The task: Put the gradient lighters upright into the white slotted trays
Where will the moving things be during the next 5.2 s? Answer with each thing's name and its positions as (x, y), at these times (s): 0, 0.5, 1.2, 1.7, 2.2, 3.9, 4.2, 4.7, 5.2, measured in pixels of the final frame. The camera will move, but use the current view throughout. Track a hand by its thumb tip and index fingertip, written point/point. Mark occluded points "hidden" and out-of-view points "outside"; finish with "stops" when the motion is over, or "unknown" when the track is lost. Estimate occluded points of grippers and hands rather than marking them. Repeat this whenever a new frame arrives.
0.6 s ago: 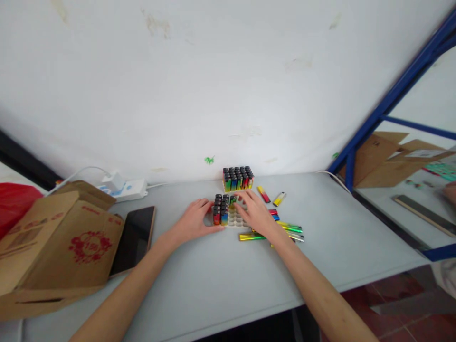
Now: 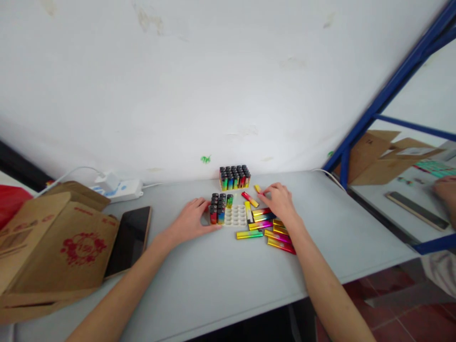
red-gold gradient lighter: (260, 193) (261, 186) (252, 200) (244, 198) (235, 202) (229, 203) stops
silver-gold gradient lighter: (276, 197) (276, 197) (276, 197) (276, 197) (276, 197) hidden (249, 200) (246, 203) (244, 200)
right hand: (261, 195)/(264, 194) (261, 181)/(262, 183) (242, 193)/(250, 207) (235, 196)/(237, 204) (231, 201)/(236, 209) unknown

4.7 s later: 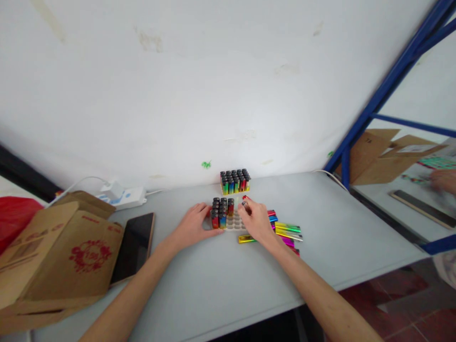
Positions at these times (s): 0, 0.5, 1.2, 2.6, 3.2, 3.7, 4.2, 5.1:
silver-gold gradient lighter: (247, 206) (244, 204) (233, 208) (230, 210) (230, 210) (230, 210) (230, 210) hidden
green-gold gradient lighter: (288, 226) (288, 226) (288, 226) (288, 204) (248, 209) (247, 208) (236, 214) (231, 216)
right hand: (238, 206)/(245, 215) (237, 201)/(238, 210) (232, 211)/(237, 215) (289, 203)/(291, 199) (238, 203)/(250, 217) (239, 205)/(242, 212) (233, 212)/(236, 217) (270, 209)/(267, 207)

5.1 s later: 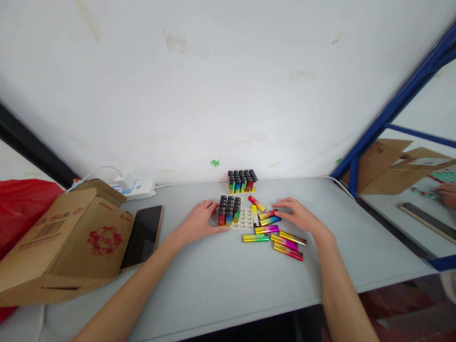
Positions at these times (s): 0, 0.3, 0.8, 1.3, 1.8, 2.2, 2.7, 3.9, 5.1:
red-gold gradient lighter: (267, 215) (270, 208) (269, 205) (269, 209) (257, 206) (246, 215) (236, 219) stops
red-gold gradient lighter: (288, 252) (288, 252) (288, 252) (288, 252) (288, 252) (288, 252) (288, 252) (291, 220) (253, 204)
right hand: (275, 211)/(272, 208) (275, 209)/(276, 208) (269, 194)/(266, 197) (258, 202)/(265, 217) (252, 206)/(252, 213) (240, 216)/(250, 226) (268, 197)/(266, 209) (292, 213)/(290, 214) (254, 193)/(247, 203)

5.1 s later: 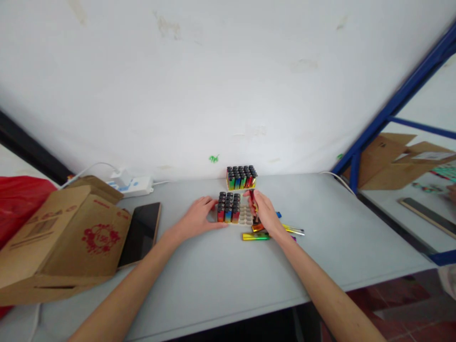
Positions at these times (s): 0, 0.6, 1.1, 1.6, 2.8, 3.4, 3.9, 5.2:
red-gold gradient lighter: (252, 200) (246, 200) (243, 199) (242, 199) (242, 199) (242, 199) (242, 199) hidden
red-gold gradient lighter: hidden hidden hidden (256, 197) (258, 194) (257, 203) (251, 197) (243, 202)
right hand: (253, 189)/(245, 199) (244, 201)/(243, 196) (242, 203)/(238, 195) (258, 198)/(252, 196) (255, 187)/(254, 192) (254, 189)/(258, 210) (248, 197)/(248, 198) (255, 206)/(254, 200)

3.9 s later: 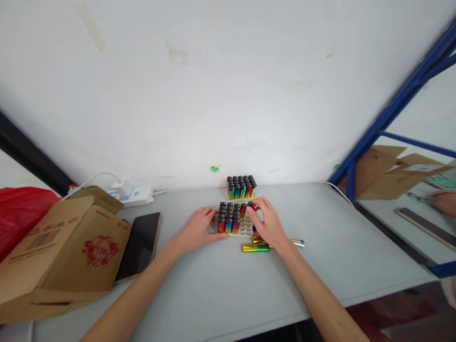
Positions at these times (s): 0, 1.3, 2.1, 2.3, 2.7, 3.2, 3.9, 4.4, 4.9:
red-gold gradient lighter: (252, 207) (244, 212) (244, 212) (244, 212) (244, 212) (244, 212) (244, 212) hidden hidden
silver-gold gradient lighter: hidden (256, 220) (265, 199) (267, 198) (267, 205) (266, 211) (250, 219) (245, 217) (243, 217)
right hand: (249, 207)/(249, 207) (255, 216)/(254, 210) (267, 195)/(274, 203) (267, 195)/(267, 193) (265, 195)/(264, 203) (263, 199)/(266, 216) (244, 211)/(248, 220) (243, 214)/(251, 225) (269, 199)/(264, 211)

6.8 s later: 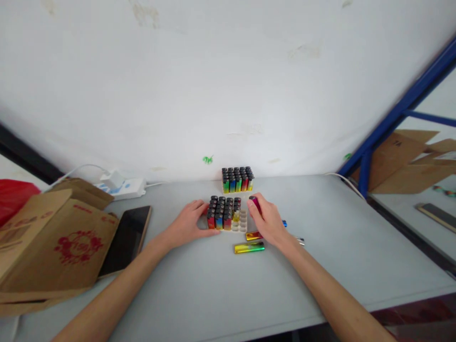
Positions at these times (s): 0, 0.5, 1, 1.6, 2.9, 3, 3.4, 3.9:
magenta-gold gradient lighter: (256, 204) (242, 212) (239, 218) stops
magenta-gold gradient lighter: (254, 236) (254, 236) (254, 236) (254, 236) (252, 194) (252, 202) (254, 212) (249, 217)
right hand: (247, 201)/(251, 212) (237, 210)/(251, 221) (232, 223)/(246, 227) (282, 210)/(282, 213) (246, 189)/(249, 198) (243, 195)/(251, 210) (245, 207)/(254, 221) (243, 210)/(250, 223)

